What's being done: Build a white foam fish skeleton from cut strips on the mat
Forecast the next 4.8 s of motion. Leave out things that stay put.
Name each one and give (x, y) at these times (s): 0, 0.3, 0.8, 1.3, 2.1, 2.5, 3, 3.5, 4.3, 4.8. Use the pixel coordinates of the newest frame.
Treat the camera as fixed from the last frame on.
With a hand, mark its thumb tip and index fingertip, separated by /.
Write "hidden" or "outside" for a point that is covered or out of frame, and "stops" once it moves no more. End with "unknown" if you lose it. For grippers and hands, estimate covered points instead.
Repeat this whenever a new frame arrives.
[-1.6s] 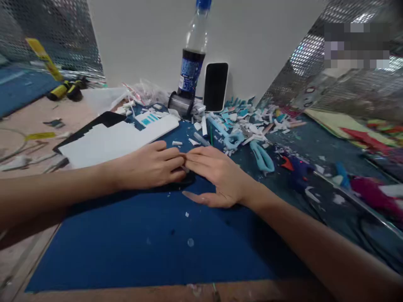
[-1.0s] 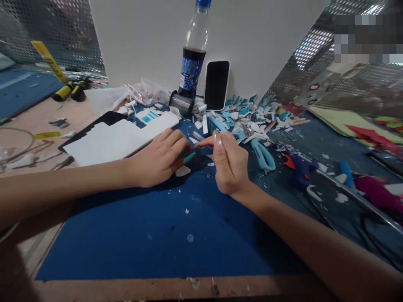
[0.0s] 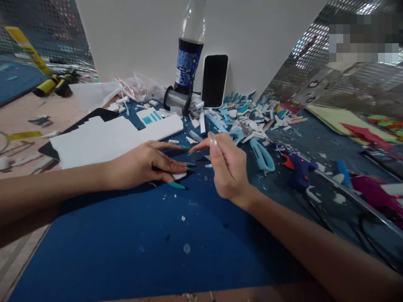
small white and black foam fish head: (179, 174) (180, 176) (179, 178) (180, 174) (173, 176) (174, 176) (175, 176) (176, 175) (183, 167) (179, 173)
left hand: (175, 180)/(189, 170) (177, 179)/(186, 174) (167, 209)/(187, 173) (156, 236)/(188, 168) (164, 242)/(180, 172) (169, 248)/(177, 175) (169, 251)/(175, 179) (160, 259)/(178, 168) (180, 186)/(167, 159) (179, 181)/(162, 182)
right hand: (212, 143)/(195, 155) (208, 144)/(192, 156) (194, 178)/(181, 160) (162, 213)/(188, 163) (139, 244)/(175, 162) (141, 258)/(174, 166) (145, 258)/(170, 175) (169, 208)/(168, 167) (193, 147)/(198, 170) (180, 161)/(188, 176)

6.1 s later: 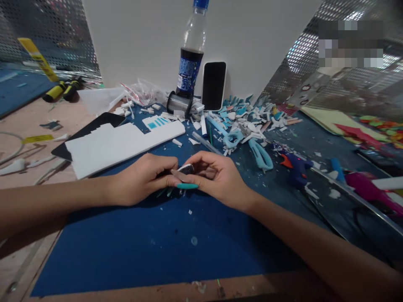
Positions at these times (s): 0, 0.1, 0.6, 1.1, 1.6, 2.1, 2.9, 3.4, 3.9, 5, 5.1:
small white and black foam fish head: (186, 171) (186, 171) (187, 172) (187, 176) (187, 179) (185, 173) (184, 166) (184, 166) (181, 169) (182, 174) (182, 173)
left hand: (183, 175)/(162, 182) (183, 176)/(162, 181) (183, 178)/(165, 182) (181, 179)/(172, 185) (182, 185)/(170, 189) (186, 184)/(162, 185) (183, 171)/(163, 177) (181, 180)/(190, 161) (185, 180)/(188, 162) (184, 178)/(185, 171) (183, 181)/(183, 168)
right hand: (180, 178)/(186, 170) (181, 179)/(187, 173) (181, 177)/(190, 181) (179, 180)/(203, 184) (178, 184)/(201, 190) (182, 181)/(193, 181) (189, 174)/(197, 156) (194, 171)/(193, 171) (193, 175)/(189, 174) (193, 167)/(190, 164) (193, 165)/(191, 162)

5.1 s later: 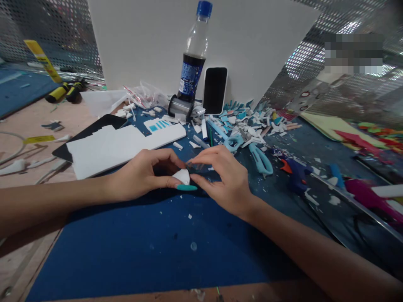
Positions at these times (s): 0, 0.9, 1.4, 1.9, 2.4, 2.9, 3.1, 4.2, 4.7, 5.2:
small white and black foam fish head: (182, 177) (174, 155) (174, 161) (176, 162) (175, 163) (175, 163) (175, 164) (176, 166) (176, 167) (178, 172)
green craft knife: (211, 136) (211, 136) (216, 131) (231, 95) (234, 135) (230, 137) (231, 142) (234, 150) (219, 150) (222, 149)
gray-blue pen: (201, 142) (210, 148) (211, 151) stops
left hand: (184, 185)/(183, 172) (179, 156)/(178, 147) (177, 168)/(178, 154) (179, 170)/(179, 155) (178, 168)/(180, 155) (178, 171)/(179, 157) (179, 171)/(178, 157) (178, 173)/(179, 158) (179, 175)/(181, 159) (178, 180)/(183, 165)
right hand: (193, 169)/(192, 166) (208, 151)/(214, 149) (214, 139)/(213, 123) (239, 110)/(230, 92) (247, 135)/(219, 153) (226, 153)/(223, 158) (221, 156)/(218, 162) (217, 160)/(214, 172) (216, 147)/(224, 162) (213, 146)/(222, 160)

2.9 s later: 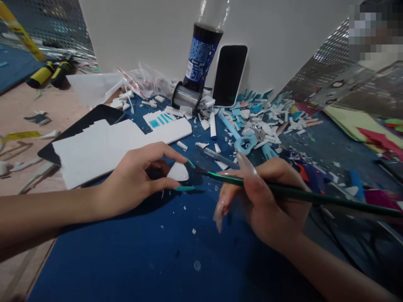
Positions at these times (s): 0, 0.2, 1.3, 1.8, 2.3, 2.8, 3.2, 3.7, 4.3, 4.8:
small white and black foam fish head: (178, 173) (178, 174) (179, 176) (180, 179) (182, 183) (181, 184) (181, 182) (180, 179) (181, 180) (182, 189)
green craft knife: hidden hidden (274, 198) (239, 176) (242, 173) (236, 172) (231, 171) (243, 167) (208, 172) (201, 161)
left hand: (182, 183)/(183, 165) (183, 182)/(182, 165) (182, 185)/(183, 166) (183, 188)/(185, 169) (181, 193)/(187, 175) (182, 192)/(185, 178) (184, 191)/(185, 178) (182, 190)/(184, 171) (185, 197)/(185, 168) (188, 213)/(184, 174)
right hand: (247, 176)/(244, 187) (239, 179)/(237, 190) (232, 181)/(229, 201) (231, 161)/(241, 182) (227, 159)/(238, 178) (220, 159)/(231, 178) (218, 158)/(223, 173) (234, 150)/(235, 169) (217, 162)/(212, 155) (192, 185)/(193, 197)

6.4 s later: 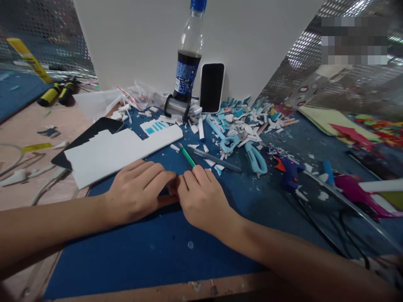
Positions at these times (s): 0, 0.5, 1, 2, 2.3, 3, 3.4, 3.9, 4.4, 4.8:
small white and black foam fish head: hidden hidden (175, 177) (175, 172) (177, 171) (180, 171) (177, 176) (174, 163) (169, 183) (168, 183)
left hand: (175, 185)/(171, 179) (177, 184)/(172, 179) (179, 184)/(176, 165) (178, 192)/(166, 149) (181, 185)/(175, 149) (180, 181)/(185, 158) (170, 173)/(185, 158) (172, 169)/(178, 153) (176, 190)/(160, 178) (177, 191)/(159, 177)
right hand: (183, 184)/(182, 190) (183, 193)/(178, 190) (179, 189)/(190, 183) (190, 163)/(189, 183) (183, 167)/(189, 182) (186, 165)/(190, 182) (188, 167)/(191, 184) (196, 156)/(189, 171) (197, 161)/(200, 178) (192, 172)/(183, 189)

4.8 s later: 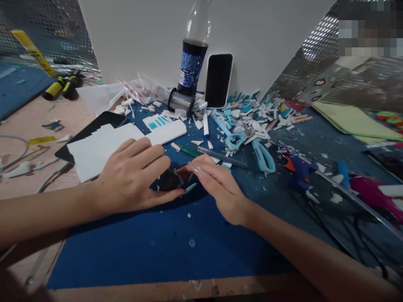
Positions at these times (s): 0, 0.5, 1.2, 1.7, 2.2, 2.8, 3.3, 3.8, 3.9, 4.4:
small white and black foam fish head: (170, 180) (175, 179) (183, 178) (180, 176) (182, 170) (176, 167) (176, 170) (177, 170) (178, 172) (181, 173)
left hand: (179, 188)/(161, 173) (175, 168)/(173, 184) (183, 193)/(178, 177) (165, 174)/(173, 178) (179, 183)/(178, 158) (170, 166)/(182, 155) (173, 172)/(185, 159) (173, 172)/(186, 159) stops
right hand: (195, 169)/(185, 186) (189, 181)/(186, 171) (188, 182)/(200, 196) (194, 180)/(202, 198) (192, 170)/(189, 181) (190, 178)/(180, 169) (190, 180)/(180, 172) (190, 182)/(182, 182) (191, 184)/(183, 182) (196, 181)/(186, 176)

